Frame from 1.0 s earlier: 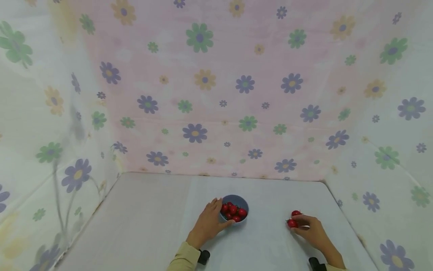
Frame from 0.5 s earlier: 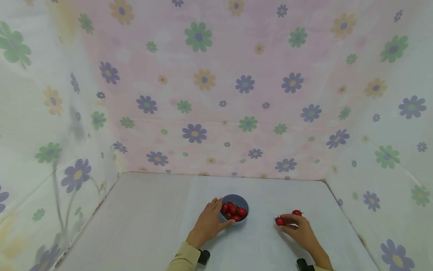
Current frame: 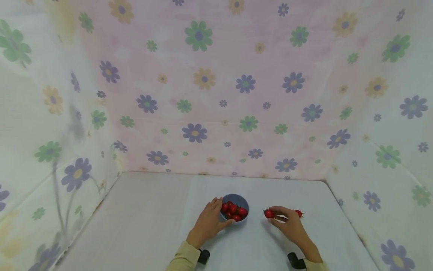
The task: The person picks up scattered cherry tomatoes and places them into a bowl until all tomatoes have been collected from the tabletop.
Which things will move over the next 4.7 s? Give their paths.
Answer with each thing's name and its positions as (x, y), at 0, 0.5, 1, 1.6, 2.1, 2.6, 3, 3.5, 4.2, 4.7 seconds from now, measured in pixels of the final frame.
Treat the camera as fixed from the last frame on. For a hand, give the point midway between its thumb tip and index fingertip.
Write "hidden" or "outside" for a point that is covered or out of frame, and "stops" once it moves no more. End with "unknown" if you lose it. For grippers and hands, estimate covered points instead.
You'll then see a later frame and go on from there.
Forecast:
red cherry tomato: (269, 214) (256, 199) (247, 196) (241, 202) (238, 201) stops
right hand: (263, 215) (251, 200) (242, 197) (238, 198) (241, 200) (252, 209) (268, 210) (289, 210) (290, 215) (289, 216)

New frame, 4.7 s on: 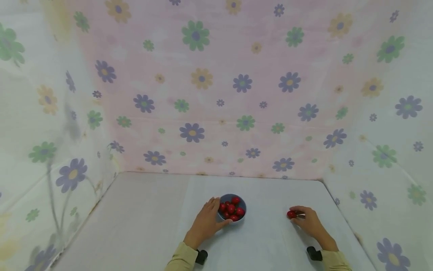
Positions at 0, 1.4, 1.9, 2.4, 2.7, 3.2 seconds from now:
red cherry tomato: (292, 215) (270, 210) (249, 206) (236, 201) (232, 200) (227, 202)
right hand: (286, 215) (264, 211) (243, 206) (231, 200) (226, 199) (224, 200)

